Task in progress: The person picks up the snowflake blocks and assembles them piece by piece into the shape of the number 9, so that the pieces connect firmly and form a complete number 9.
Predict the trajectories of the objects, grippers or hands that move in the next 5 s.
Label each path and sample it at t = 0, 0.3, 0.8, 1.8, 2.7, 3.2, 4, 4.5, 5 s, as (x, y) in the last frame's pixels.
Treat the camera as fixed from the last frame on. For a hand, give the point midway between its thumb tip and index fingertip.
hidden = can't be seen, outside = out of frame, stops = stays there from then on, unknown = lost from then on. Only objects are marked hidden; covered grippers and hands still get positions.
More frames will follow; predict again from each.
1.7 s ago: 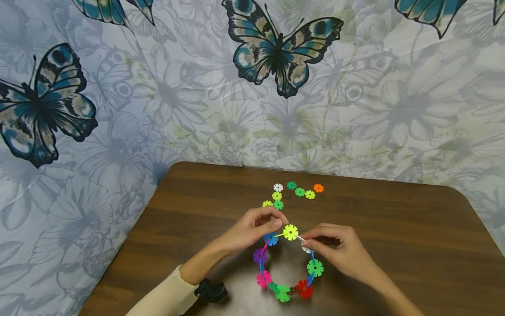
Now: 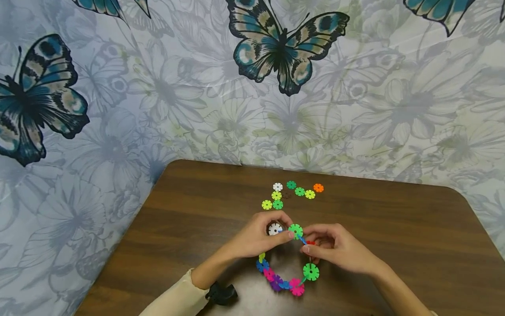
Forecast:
multicolored snowflake block ring assembly: (287, 260) (282, 257) (273, 258) (278, 263) (276, 273) (281, 273) (281, 276) (281, 269) (280, 268)
yellow snowflake block: (310, 194) (310, 194) (310, 194) (299, 220) (294, 239) (299, 238) (299, 242) (301, 238) (299, 238)
left hand: (288, 233) (284, 228) (271, 228) (279, 232) (282, 242) (283, 242) (284, 244) (281, 237) (281, 236)
right hand: (296, 244) (297, 224) (303, 195) (296, 219) (292, 238) (298, 238) stops

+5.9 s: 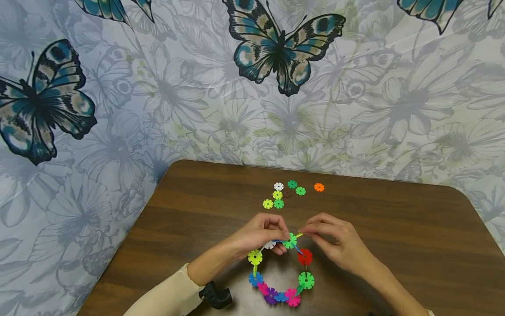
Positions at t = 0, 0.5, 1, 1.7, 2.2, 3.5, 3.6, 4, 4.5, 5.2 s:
multicolored snowflake block ring assembly: (281, 269) (283, 267) (282, 269) (283, 270) (273, 265) (274, 262) (273, 261) (271, 262) (269, 260) (261, 263)
yellow snowflake block: (298, 235) (298, 235) (291, 239) (284, 231) (277, 232) (276, 226) (276, 226) (273, 227) (265, 225) (260, 232)
light green snowflake block: (279, 204) (279, 204) (279, 204) (279, 204) (278, 203) (285, 220) (285, 220) (282, 221) (272, 218) (267, 225)
left hand: (282, 237) (282, 234) (280, 236) (271, 232) (264, 233) (264, 228) (264, 228) (261, 229) (256, 225) (261, 228)
right hand: (299, 235) (297, 237) (292, 239) (286, 212) (271, 204) (282, 216) (281, 217) (277, 219) (267, 204) (264, 209)

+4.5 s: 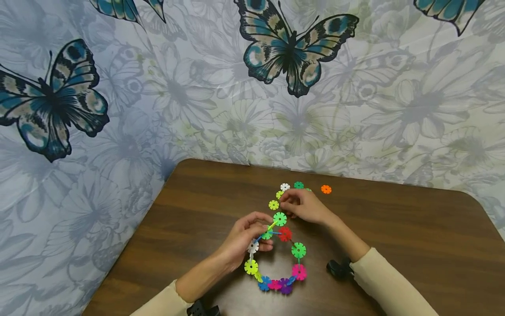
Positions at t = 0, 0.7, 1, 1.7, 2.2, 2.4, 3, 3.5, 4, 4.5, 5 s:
multicolored snowflake block ring assembly: (275, 260) (267, 262) (269, 266) (273, 274) (272, 279) (270, 280) (268, 279) (271, 277) (271, 276) (269, 276) (274, 280)
yellow snowflake block: (271, 226) (267, 232) (265, 234) (269, 239) (267, 241) (265, 242) (264, 243) (267, 242) (267, 241) (263, 242) (266, 246)
light green snowflake block: (279, 219) (274, 226) (273, 226) (277, 233) (275, 235) (273, 237) (272, 237) (276, 236) (275, 235) (272, 236) (274, 239)
yellow snowflake block: (274, 205) (277, 212) (281, 214) (282, 225) (279, 225) (278, 227) (277, 229) (282, 227) (281, 227) (277, 230) (277, 231)
yellow snowflake block: (279, 195) (279, 195) (279, 195) (279, 195) (279, 195) (279, 195) (281, 201) (292, 210) (289, 217) (285, 222) (284, 222)
right hand: (273, 204) (271, 209) (278, 213) (279, 224) (277, 213) (280, 199) (276, 197) (285, 207) (281, 214) (279, 220) (278, 219)

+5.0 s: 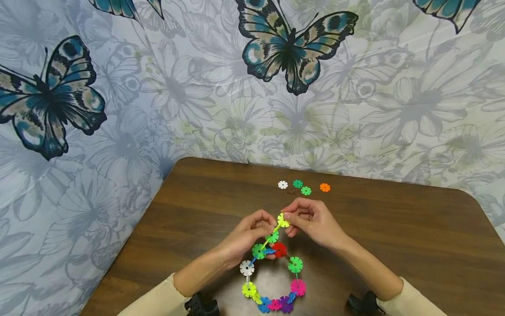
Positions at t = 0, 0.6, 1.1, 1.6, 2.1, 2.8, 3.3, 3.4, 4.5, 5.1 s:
multicolored snowflake block ring assembly: (273, 278) (276, 285) (275, 288) (274, 288) (276, 290) (271, 291) stops
yellow snowflake block: (265, 244) (264, 253) (263, 253) (262, 254) (265, 255) (262, 255) stops
light green snowflake block: (273, 237) (270, 243) (268, 245) (267, 246) (271, 246) (269, 247) stops
yellow snowflake block: (276, 229) (274, 233) stops
yellow snowflake block: (283, 220) (279, 225) stops
brown snowflake block: (292, 190) (292, 190) (291, 191) (289, 203) (287, 219) (283, 224) (282, 219) stops
light green snowflake block: (306, 190) (306, 190) (306, 190) (306, 190) (306, 190) (306, 190) (306, 190) (306, 190) (309, 182) (291, 208)
right hand: (278, 217) (283, 208) (283, 191) (284, 200) (284, 216) (281, 222) (286, 203) (294, 194) (304, 180) (286, 205)

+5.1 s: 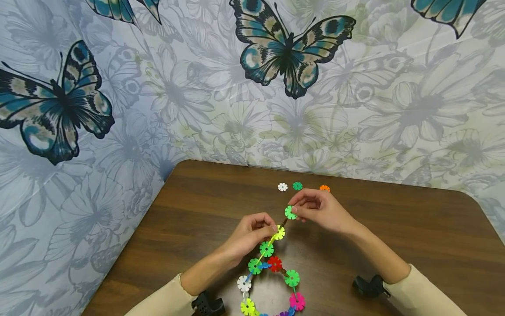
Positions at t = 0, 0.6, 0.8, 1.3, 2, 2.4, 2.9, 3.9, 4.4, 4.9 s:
multicolored snowflake block ring assembly: (271, 292) (270, 297) (272, 299) (266, 296) (263, 297) (262, 298) (263, 297) (263, 298) stops
yellow snowflake block: (260, 257) (261, 262) (262, 264) (261, 260) (255, 261) (253, 263) stops
yellow snowflake block: (279, 233) (280, 237) (281, 240) (279, 236) (271, 236) stops
brown snowflake block: (284, 223) (284, 228) (286, 231) (284, 228) (277, 227) stops
light green snowflake block: (290, 212) (290, 223) (293, 228) (289, 222) (282, 221) stops
dark green snowflake block: (297, 186) (297, 186) (297, 186) (297, 186) (297, 186) (297, 188) (296, 197) (288, 218) stops
left hand: (270, 230) (271, 235) (274, 237) (273, 229) (274, 219) stops
right hand: (286, 209) (285, 219) (287, 223) (283, 217) (294, 192) (289, 188) (291, 195) (286, 219) stops

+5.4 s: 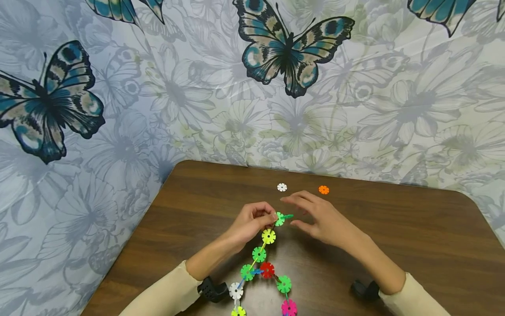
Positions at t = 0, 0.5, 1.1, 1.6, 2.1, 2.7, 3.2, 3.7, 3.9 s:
orange snowflake block: (324, 190) (323, 190) (317, 198) (299, 212) (296, 214) (292, 216) (293, 219) stops
right hand: (283, 212) (316, 189) (312, 195) (295, 210) (292, 211) (289, 216) (289, 217) (286, 197) (280, 190)

